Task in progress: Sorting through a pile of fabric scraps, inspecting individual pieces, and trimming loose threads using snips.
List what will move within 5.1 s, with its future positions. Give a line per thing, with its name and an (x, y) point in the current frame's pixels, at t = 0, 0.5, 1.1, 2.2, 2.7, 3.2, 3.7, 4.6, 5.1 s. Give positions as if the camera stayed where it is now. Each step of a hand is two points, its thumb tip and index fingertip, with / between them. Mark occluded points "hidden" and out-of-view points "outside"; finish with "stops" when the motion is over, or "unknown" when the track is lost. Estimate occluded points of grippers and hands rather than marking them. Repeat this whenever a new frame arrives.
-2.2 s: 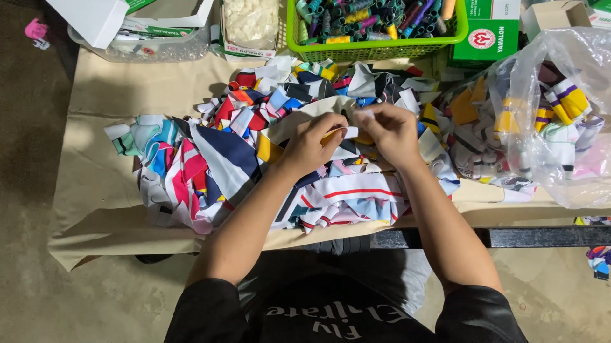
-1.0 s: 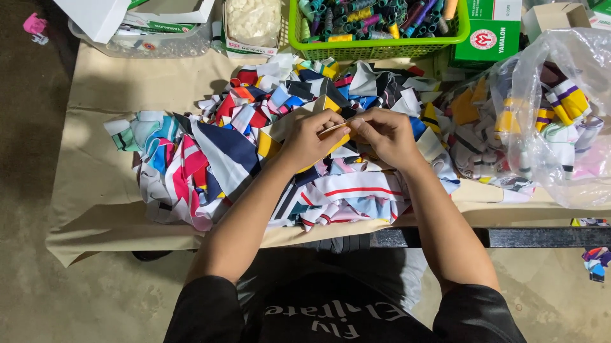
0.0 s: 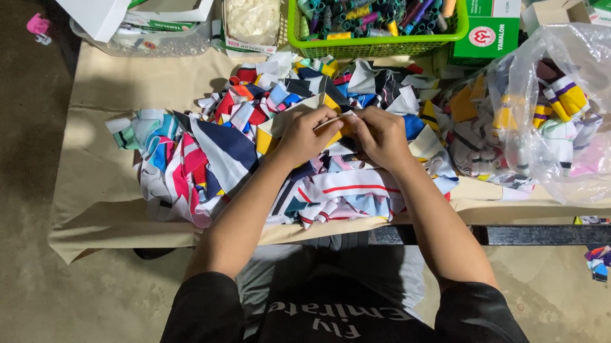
yellow fabric strip with white edges: (333, 131) (338, 131) (348, 106) (338, 103) (331, 103) (332, 99) (325, 94) (305, 100) (331, 92)
left hand: (343, 122)/(336, 125) (344, 124)/(338, 127) (300, 136)/(298, 138) (296, 112)/(284, 120) (278, 111)/(276, 102) (267, 103)/(270, 98) (267, 92)/(263, 88) (234, 82)/(233, 79) (257, 89)/(259, 88)
right hand: (352, 116)/(348, 121) (352, 115)/(347, 119) (427, 80)/(415, 82) (410, 79)/(405, 89) (405, 82)/(397, 86) (407, 86)/(403, 85) (407, 80)/(406, 86) (381, 105)/(380, 105) (413, 88)/(413, 89)

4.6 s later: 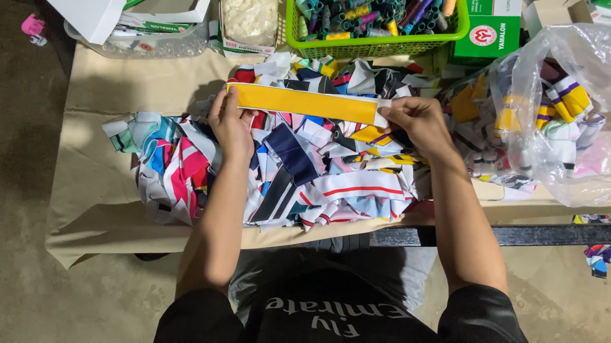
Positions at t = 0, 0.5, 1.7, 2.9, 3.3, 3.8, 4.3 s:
yellow fabric strip with white edges: (305, 103) (331, 95) (356, 116) (344, 117) (345, 127) stops
left hand: (234, 86)/(233, 83) (257, 92)/(259, 91) (364, 118)/(364, 100) (354, 123)/(358, 99) (340, 125)/(343, 121) (334, 132)/(348, 132) (340, 131)/(351, 128)
right hand: (382, 107)/(381, 107) (414, 90)/(414, 91) (363, 115)/(364, 113) (367, 118)/(362, 123) (374, 114)/(367, 114) (346, 152)/(338, 118) (358, 127)/(354, 124)

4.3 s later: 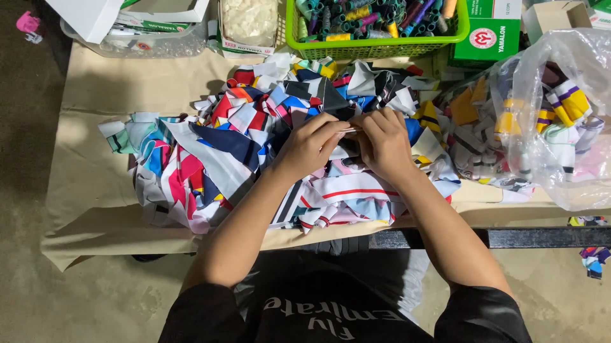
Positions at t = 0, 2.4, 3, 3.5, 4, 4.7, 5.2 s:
yellow fabric strip with white edges: (347, 129) (335, 123) (334, 122) (335, 121) (350, 131) (346, 120) (349, 118)
right hand: (358, 127)/(354, 124) (362, 129)/(360, 122) (363, 128)/(360, 120) (367, 126)/(361, 119) (376, 128)/(368, 131) (375, 120)/(370, 116) (366, 113)/(367, 115)

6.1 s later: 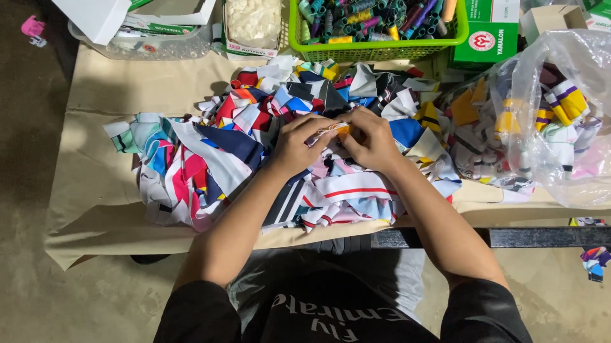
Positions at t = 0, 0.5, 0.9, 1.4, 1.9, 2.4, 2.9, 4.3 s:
left hand: (334, 128)/(338, 125) (331, 124)/(330, 121) (336, 127)/(334, 127) (327, 127)/(332, 125) (331, 128)/(340, 123) (334, 127)/(344, 119) (334, 140)/(335, 121) (323, 129)/(325, 129)
right hand: (342, 132)/(334, 121) (350, 126)/(345, 121) (343, 128)/(340, 126) (350, 126)/(346, 123) (352, 128)/(337, 121) (346, 131)/(338, 114) (350, 123)/(344, 121) (347, 128)/(334, 128)

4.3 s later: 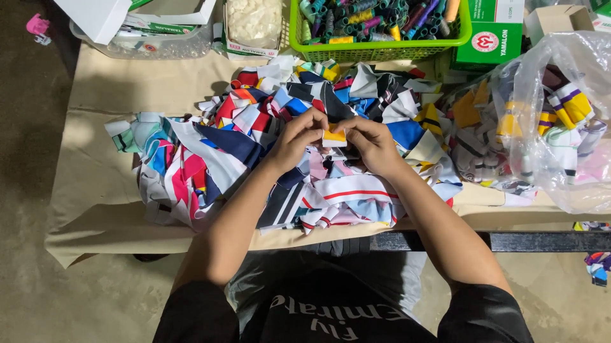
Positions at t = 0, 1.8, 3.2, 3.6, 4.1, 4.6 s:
yellow fabric strip with white edges: (334, 136) (566, 118) (533, 119) stops
white fabric strip with red stripe: (354, 191) (354, 191) (353, 170) (338, 155) (353, 145) (335, 169)
black and red printed fabric strip: hidden hidden hidden (337, 117) (331, 120) (329, 129)
left hand: (322, 129)/(324, 130) (325, 131)/(323, 132) (335, 140)/(336, 139) (330, 130)/(324, 125) (320, 137)/(328, 130) (323, 135)/(329, 130)
right hand: (346, 129)/(333, 129) (580, 140)/(586, 163) (390, 116)/(388, 82) (330, 150)/(340, 112) (392, 121)/(383, 115) (340, 135)/(338, 112)

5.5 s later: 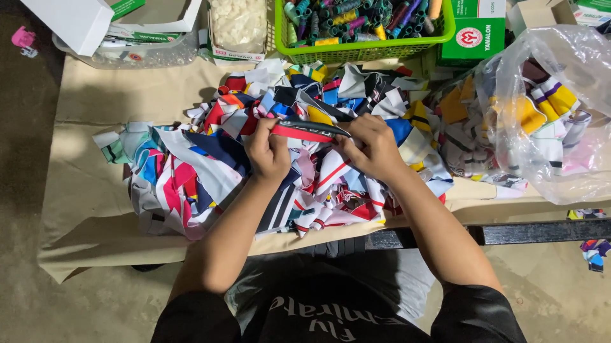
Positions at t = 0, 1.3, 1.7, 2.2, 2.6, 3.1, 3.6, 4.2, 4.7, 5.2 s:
white fabric strip with red stripe: (333, 172) (333, 172) (342, 164) (340, 182) (340, 182) (340, 182) (340, 182) (340, 182) (340, 182) hidden
black and red printed fabric strip: (307, 131) (261, 115) (323, 118) (321, 122) (322, 122) (322, 122) (305, 125) (298, 106) (329, 150) (350, 160)
left hand: (277, 125)/(290, 125) (176, 104)/(186, 93) (310, 121)/(312, 118) (309, 122)/(311, 119) (307, 122)/(311, 120) (308, 121)/(312, 118) (274, 130)/(280, 133) (261, 118)/(268, 99) (339, 154)/(334, 134) (342, 175)/(343, 139)
right hand: (341, 138)/(339, 138) (338, 136)/(330, 128) (376, 113)/(387, 69) (377, 134)/(371, 107) (390, 141)/(377, 114) (390, 104)/(381, 93) (351, 126)/(344, 120) (371, 118)/(352, 105) (315, 162)/(323, 137) (343, 198)/(329, 167)

